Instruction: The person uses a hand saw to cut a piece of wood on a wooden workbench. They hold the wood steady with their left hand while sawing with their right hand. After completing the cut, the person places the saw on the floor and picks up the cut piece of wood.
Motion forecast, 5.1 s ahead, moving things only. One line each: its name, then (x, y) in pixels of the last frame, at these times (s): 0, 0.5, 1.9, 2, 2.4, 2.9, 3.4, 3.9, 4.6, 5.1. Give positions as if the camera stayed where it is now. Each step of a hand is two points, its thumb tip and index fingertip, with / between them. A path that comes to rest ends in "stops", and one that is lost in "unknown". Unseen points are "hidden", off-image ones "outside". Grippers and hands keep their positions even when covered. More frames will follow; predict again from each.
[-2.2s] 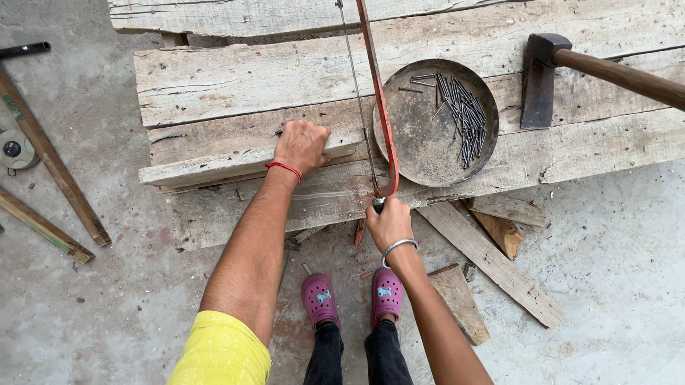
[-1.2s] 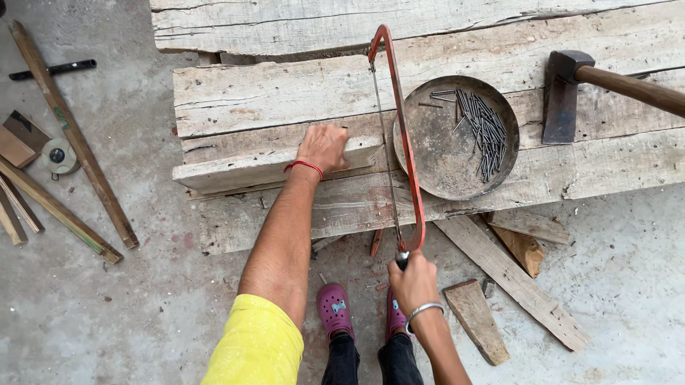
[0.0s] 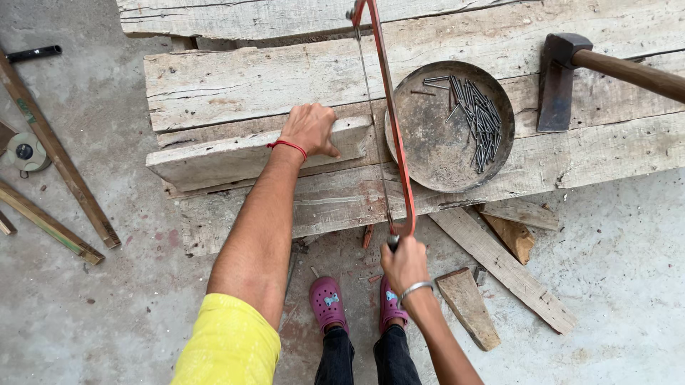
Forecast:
orange hacksaw: (393, 120) (391, 114) (395, 104) (386, 102) (393, 100) (388, 97) (391, 121) (391, 114) (372, 98) (409, 109)
short whitish wooden plank: (259, 155) (258, 153) (260, 157) (260, 163) (258, 163) (261, 165) (264, 173) (262, 173) (258, 169) (264, 180)
left hand: (337, 159)/(320, 137) (336, 156)/(321, 137) (337, 157)/(320, 135) (339, 155)/(319, 131) (336, 154)/(316, 134) (337, 153)/(323, 133) (333, 150)/(326, 139) (321, 137)/(321, 138) (320, 139)/(318, 142) (327, 147)/(330, 143)
right hand: (388, 246)/(389, 253) (381, 239)/(387, 227) (383, 220)/(394, 231) (385, 216)/(394, 219) (386, 215)/(394, 208) (390, 219)/(397, 214) (403, 233)/(411, 232) (400, 230)/(413, 235) (386, 209)/(392, 200) (377, 227)/(389, 242)

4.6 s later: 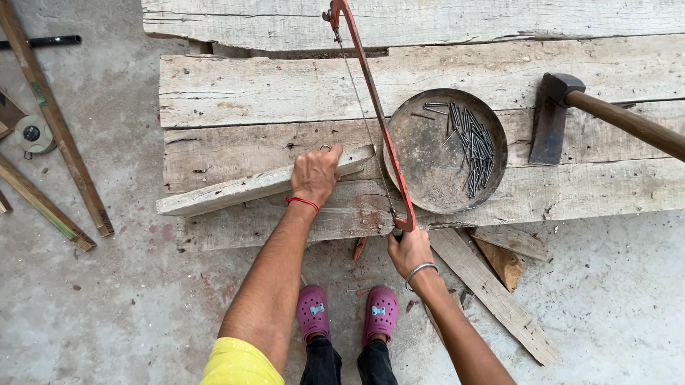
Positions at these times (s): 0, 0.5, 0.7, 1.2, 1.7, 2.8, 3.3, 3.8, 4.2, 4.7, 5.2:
orange hacksaw: (382, 123) (418, 137) (435, 168) (445, 248) (447, 285) (435, 297) (454, 299) (456, 287) (463, 286) (432, 268) (421, 237)
short whitish wooden plank: (265, 183) (271, 196) (282, 207) (291, 217) (289, 215) (285, 213) (282, 206) (278, 195) (286, 192) (283, 193) (288, 200)
left hand: (328, 158)/(326, 161) (335, 167)/(337, 164) (338, 192)/(341, 187) (354, 228)/(342, 191) (340, 228)/(336, 176) (338, 233)/(333, 176) (336, 217)/(327, 189) (333, 187)/(322, 169) (342, 183)/(337, 167) (343, 189)/(338, 178) (347, 203)/(344, 187)
right hand: (388, 233)/(395, 224) (378, 250)/(389, 265) (377, 281)/(386, 303) (419, 357)/(428, 365) outside outside outside outside outside outside (408, 350)/(416, 351)

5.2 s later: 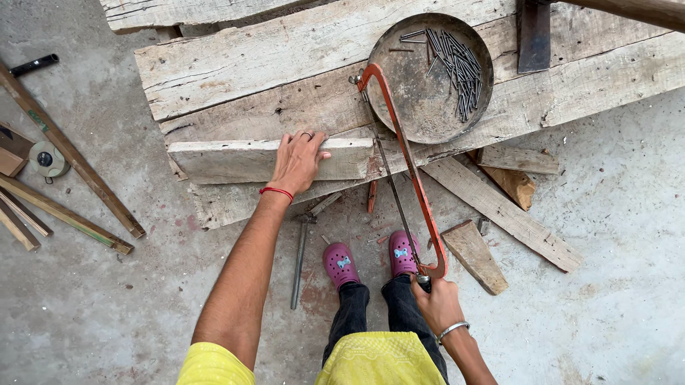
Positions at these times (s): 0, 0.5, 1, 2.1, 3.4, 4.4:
orange hacksaw: (410, 173) (387, 135) (377, 119) (366, 100) (362, 85) (368, 88)
short whitish wooden plank: (272, 160) (266, 165) (258, 164) (261, 172) stops
left hand: (329, 152)/(324, 138) (324, 153)/(320, 140) (317, 146)/(308, 134) (323, 156)/(323, 147) (324, 151)/(325, 130) (324, 144)/(326, 133)
right hand: (413, 279)/(422, 280) (397, 249)/(407, 247) (389, 231)/(398, 231) (378, 206)/(397, 215) (376, 186)/(388, 187) (375, 189)/(382, 187)

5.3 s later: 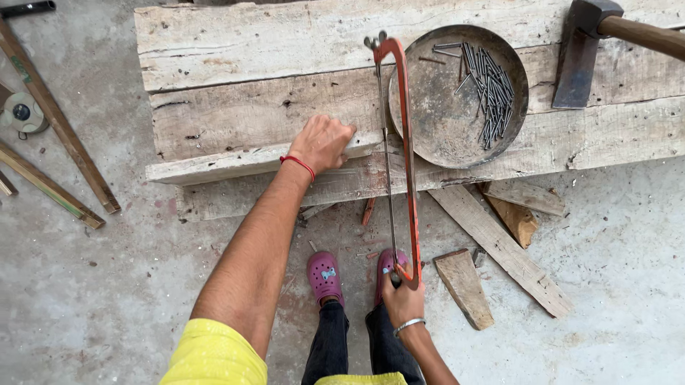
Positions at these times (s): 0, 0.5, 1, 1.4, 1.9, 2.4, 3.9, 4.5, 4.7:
orange hacksaw: (407, 160) (408, 170) (409, 145) (407, 103) (406, 116) (406, 101) (492, 283) (430, 147) (417, 131)
left hand: (336, 151)/(336, 142) (336, 154)/(334, 140) (341, 161)/(337, 140) (347, 159)/(339, 130) (347, 159)/(344, 131) (336, 139)/(348, 132) (337, 146)/(343, 136) (334, 152)/(340, 142) (334, 159)/(344, 143)
right hand: (387, 272)/(395, 271) (382, 265)/(389, 264) (380, 249)/(387, 250) (383, 208)/(391, 210) (382, 234)/(391, 236) (396, 220)/(405, 229) (447, 375)/(454, 378) (407, 274)/(414, 276) (396, 257)/(405, 260)

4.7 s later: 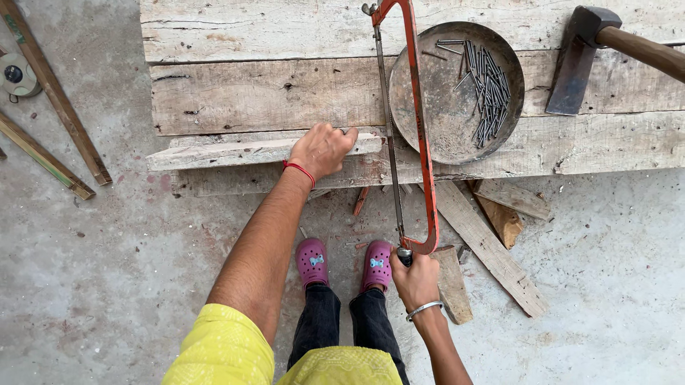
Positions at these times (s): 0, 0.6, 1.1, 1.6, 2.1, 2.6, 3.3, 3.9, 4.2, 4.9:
orange hacksaw: (420, 126) (408, 122) (399, 89) (403, 89) (397, 96) (399, 108) (400, 76) (394, 63) (399, 163) (391, 124)
right hand: (393, 250)/(401, 253) (390, 244)/(397, 249) (392, 202)/(399, 209) (383, 196)/(393, 197) (396, 215)/(400, 207) (392, 235)/(398, 225) (392, 184)/(400, 193) (391, 172)/(399, 176) (400, 271)/(403, 257) (391, 248)/(397, 237)

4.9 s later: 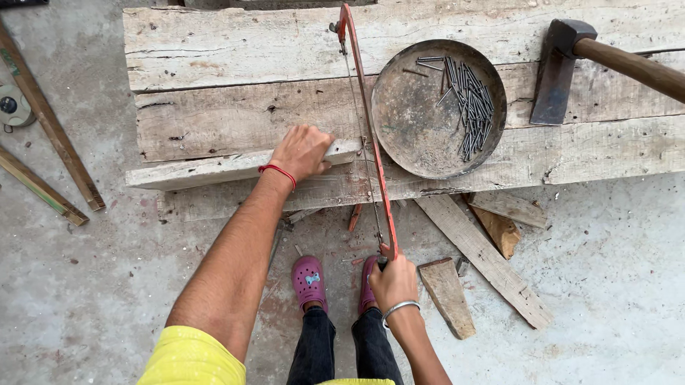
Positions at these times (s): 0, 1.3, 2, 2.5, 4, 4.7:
orange hacksaw: (372, 137) (383, 138) (392, 198) (423, 213) (397, 153) (364, 93)
left hand: (323, 162)/(319, 150) (323, 156)/(319, 152) (326, 162)/(319, 148) (321, 152)/(320, 148) (338, 165)/(338, 135) (332, 160)/(333, 138)
right hand: (377, 260)/(383, 248) (390, 269)/(387, 266) (384, 312)/(392, 307) (385, 330)/(394, 337) (386, 279)/(394, 282) (366, 205)/(373, 195)

